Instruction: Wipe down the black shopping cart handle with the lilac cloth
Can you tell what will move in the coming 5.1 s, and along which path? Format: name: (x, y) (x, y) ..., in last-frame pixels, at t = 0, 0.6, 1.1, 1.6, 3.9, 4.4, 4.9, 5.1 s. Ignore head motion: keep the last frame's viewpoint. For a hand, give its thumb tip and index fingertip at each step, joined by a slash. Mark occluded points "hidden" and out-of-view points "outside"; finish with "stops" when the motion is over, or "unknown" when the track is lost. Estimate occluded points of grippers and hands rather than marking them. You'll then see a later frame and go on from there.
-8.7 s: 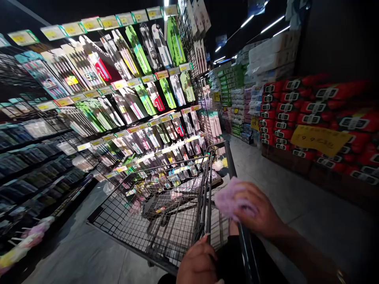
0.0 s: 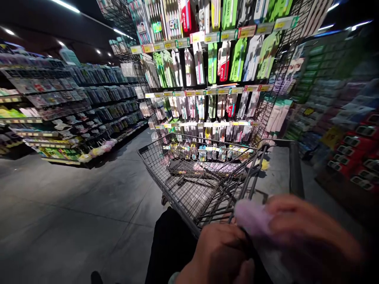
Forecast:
lilac cloth: (264, 225) (248, 199) (259, 193) (255, 181) hidden hidden (197, 170) (211, 148)
black wire shopping cart: (213, 181) (211, 185) (213, 183) (214, 186) (205, 185) (205, 185) (207, 185) (208, 186)
left hand: (260, 274)/(252, 274) (255, 273)/(256, 278) (252, 266)/(252, 274) (239, 211)/(235, 193) (193, 174)/(194, 164) (195, 176)/(195, 165) (190, 174)/(191, 165) (191, 175)/(190, 166)
right hand: (271, 220)/(269, 225) (247, 203)/(245, 203) (263, 199)/(258, 201) (255, 177)/(250, 178) unknown

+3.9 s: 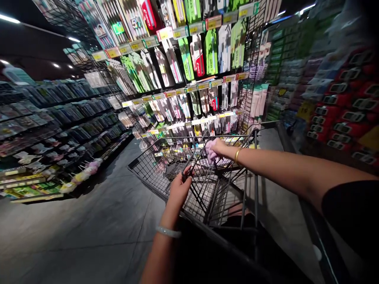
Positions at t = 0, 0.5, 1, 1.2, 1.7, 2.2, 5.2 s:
lilac cloth: hidden hidden (196, 172) (206, 146) (195, 177) (177, 173) (202, 166)
left hand: (193, 177)/(191, 166) (195, 178)/(193, 167) (190, 178)/(189, 168) (191, 179)/(188, 169) (191, 177)/(189, 171) (193, 178)/(190, 170) (206, 192)/(204, 185)

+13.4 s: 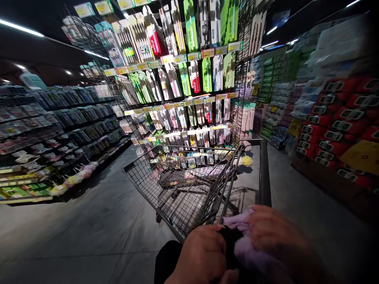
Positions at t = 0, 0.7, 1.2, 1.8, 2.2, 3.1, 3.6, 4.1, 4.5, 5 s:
lilac cloth: (252, 241) (256, 198) (269, 204) (278, 211) (266, 206) (254, 191) (245, 183) (227, 188) (226, 189) (213, 196)
black wire shopping cart: (195, 189) (193, 188) (190, 188) (186, 186) (186, 185) (196, 185) (207, 183) (204, 185) (214, 184) (218, 184)
left hand: (236, 273)/(221, 278) (241, 256)/(232, 275) (268, 231)/(260, 245) (216, 218)/(201, 217) (230, 213)/(213, 213) (206, 198)/(198, 201) (197, 190)/(188, 201) (202, 189)/(198, 198) (199, 194)/(188, 202) (204, 196)/(194, 203)
right hand: (263, 245)/(252, 240) (267, 201)/(258, 197) (283, 211)/(274, 206) (277, 231)/(271, 216) (255, 218)/(244, 209) (247, 192)/(248, 188) (233, 181)/(233, 182) (228, 186)/(227, 183) (219, 188)/(219, 187) (214, 194)/(212, 189)

